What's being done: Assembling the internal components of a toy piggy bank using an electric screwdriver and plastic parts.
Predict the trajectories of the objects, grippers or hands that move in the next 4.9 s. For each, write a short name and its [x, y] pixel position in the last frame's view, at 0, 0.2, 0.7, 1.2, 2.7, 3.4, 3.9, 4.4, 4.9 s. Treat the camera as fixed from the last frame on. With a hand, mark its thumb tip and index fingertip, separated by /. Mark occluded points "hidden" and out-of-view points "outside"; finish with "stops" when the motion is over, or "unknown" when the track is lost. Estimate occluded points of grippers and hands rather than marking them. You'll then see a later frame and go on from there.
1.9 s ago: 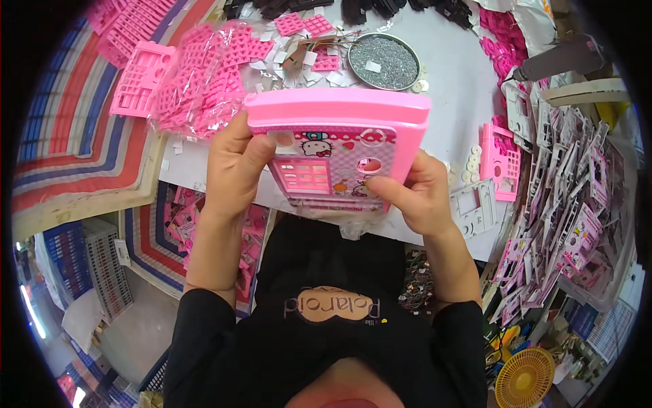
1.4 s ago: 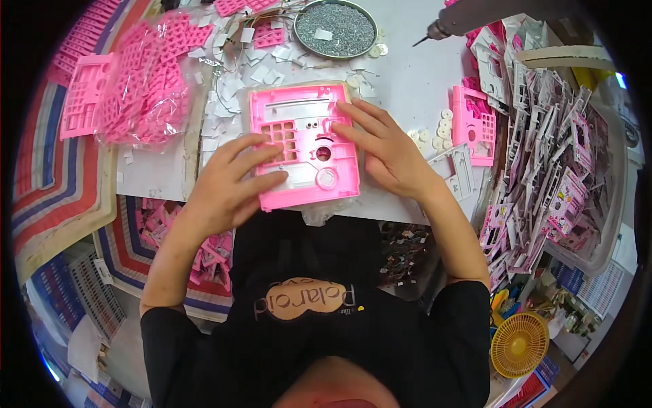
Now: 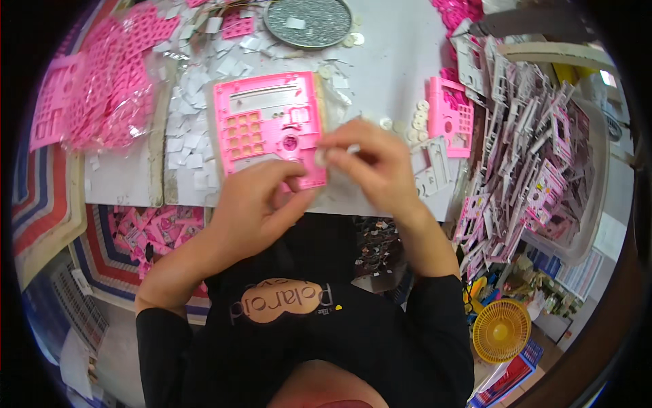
gray electric screwdriver: [530, 22] [530, 22] [530, 22] [530, 22] [457, 166] [411, 109] [368, 131] [363, 214] [397, 216]
small white plastic disc: [321, 157] [297, 189] hidden hidden [290, 143] stops
left hand: [299, 196]/[297, 183] [294, 202]/[287, 204] [246, 145]/[244, 135] [290, 22]/[284, 23] [293, 173]/[292, 167] [297, 16]/[292, 15] [270, 127]/[266, 119] [286, 179]/[282, 173] [285, 177]/[282, 170]
right hand: [334, 157]/[326, 141] [306, 185]/[307, 175] [297, 137]/[301, 128] [298, 132]/[302, 113] [369, 182]/[385, 113] [309, 116]/[322, 85] [284, 132]/[292, 109] [329, 210]/[342, 141] [358, 210]/[370, 143]

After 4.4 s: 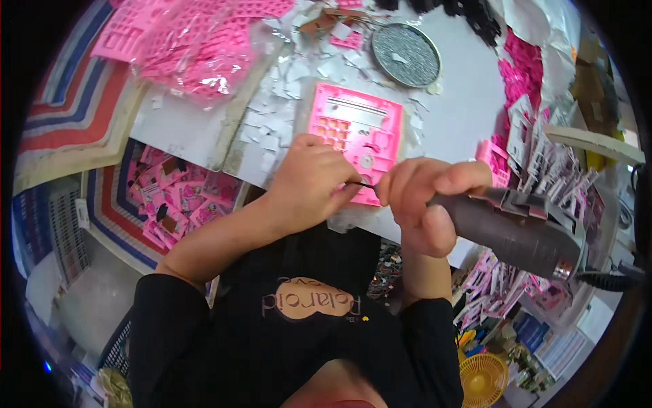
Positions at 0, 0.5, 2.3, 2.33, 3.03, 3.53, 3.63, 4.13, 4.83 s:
gray electric screwdriver: [499, 224] [510, 229] [574, 129] stops
pink button keypad: hidden hidden [318, 198] [321, 194] [324, 142] [327, 140] [328, 139] [331, 141] [335, 142]
left hand: [354, 189]/[353, 183] [354, 187]/[357, 181] [304, 203]/[309, 159] [303, 198]/[306, 149] [258, 128]/[259, 98] [329, 4]/[316, 1] outside outside [214, 23]/[216, 23]
right hand: [430, 223]/[449, 177] [450, 229]/[466, 185] [330, 205]/[326, 179] [328, 204]/[324, 177] [322, 182]/[333, 124] [303, 214]/[320, 138] [303, 216]/[319, 140] [311, 208]/[317, 147] [366, 125]/[360, 118]

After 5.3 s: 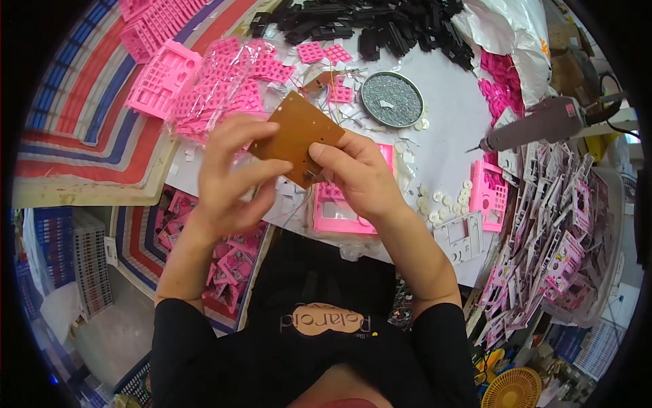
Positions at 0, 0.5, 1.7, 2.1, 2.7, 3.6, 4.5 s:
brown and green circuit board with wires: [297, 140] [265, 148] [313, 208] [325, 232] [345, 261] [344, 181] [340, 180]
left hand: [262, 168]/[271, 147] [250, 157]/[267, 154] [297, 208]/[308, 196] [313, 241]/[318, 232] [336, 269]/[340, 257] [328, 254]/[333, 212] [325, 238]/[335, 194]
right hand: [314, 142]/[292, 141] [339, 197]/[324, 178] [364, 236]/[345, 208] [415, 284]/[424, 216] [349, 272]/[334, 231] [339, 173]/[334, 156] [343, 216]/[343, 188]

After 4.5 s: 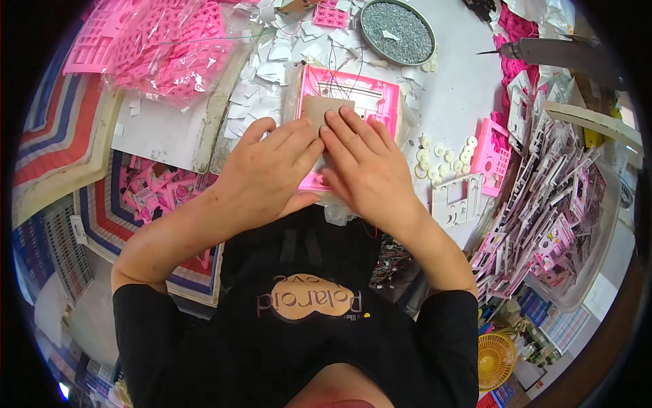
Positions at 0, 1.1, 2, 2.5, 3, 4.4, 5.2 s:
gray electric screwdriver: [565, 56] [556, 76] [450, 148] [435, 138] [576, 111] [574, 121] [530, 197]
left hand: [307, 196]/[321, 142] [289, 179]/[314, 138] [293, 179]/[311, 149] [293, 180]/[314, 152] [309, 193]/[313, 184] [403, 89]/[394, 75] [324, 155]/[313, 154]
right hand: [329, 169]/[331, 135] [560, 62]/[544, 32] [329, 141]/[343, 121] [315, 141]/[319, 123] [511, 126]/[574, 128] [546, 107]/[547, 46] [422, 156]/[445, 125]

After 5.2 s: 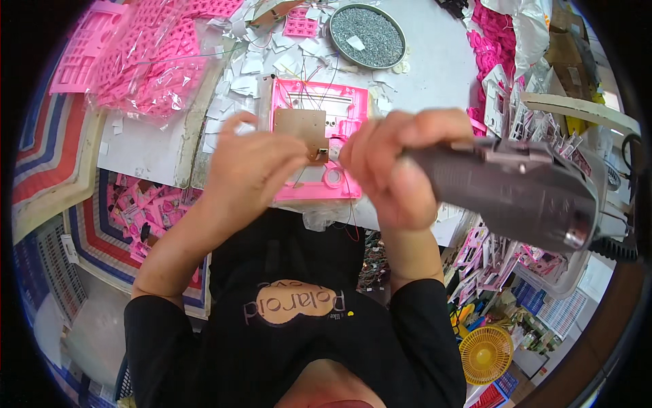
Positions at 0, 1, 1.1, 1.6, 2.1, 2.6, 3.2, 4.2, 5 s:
gray electric screwdriver: [494, 189] [475, 162] [465, 162] [456, 127] [472, 145] [406, 90] [474, 42] [569, 84] [569, 84]
left hand: [298, 164]/[288, 164] [294, 162]/[292, 158] [290, 163]/[286, 157] [282, 152]/[277, 140] [282, 162]/[271, 151] [276, 183]/[263, 173] [279, 171]/[282, 163] [283, 162]/[282, 148] [296, 158]/[297, 149]
right hand: [384, 159]/[407, 126] [353, 164]/[362, 113] [332, 166]/[345, 115] [307, 124]/[318, 82] [315, 140]/[326, 97] [269, 101]/[288, 85] [334, 110]/[346, 68] [311, 147]/[308, 138] [314, 149]/[316, 147]

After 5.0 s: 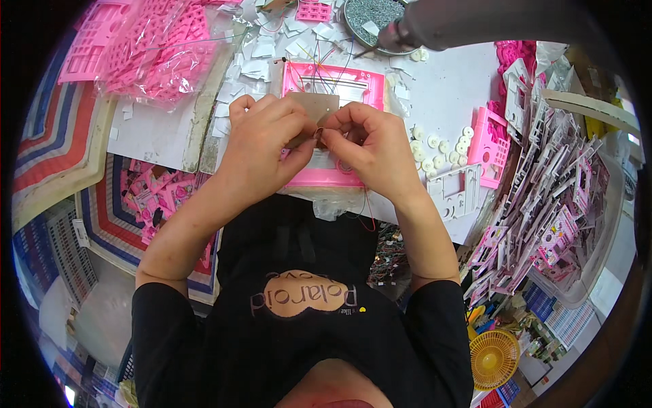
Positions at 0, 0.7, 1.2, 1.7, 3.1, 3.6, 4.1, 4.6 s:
left hand: [307, 144]/[308, 133] [298, 144]/[297, 137] [300, 145]/[299, 139] [298, 146]/[299, 139] [299, 151]/[301, 141] [300, 154]/[304, 146] [271, 186]/[263, 177] [273, 125]/[279, 142]
right hand: [326, 135]/[328, 132] [327, 136]/[330, 133] [327, 135]/[328, 133] [327, 136]/[327, 132] [318, 174]/[313, 163] [327, 186]/[313, 167] [329, 194]/[305, 163] [320, 194]/[297, 152]

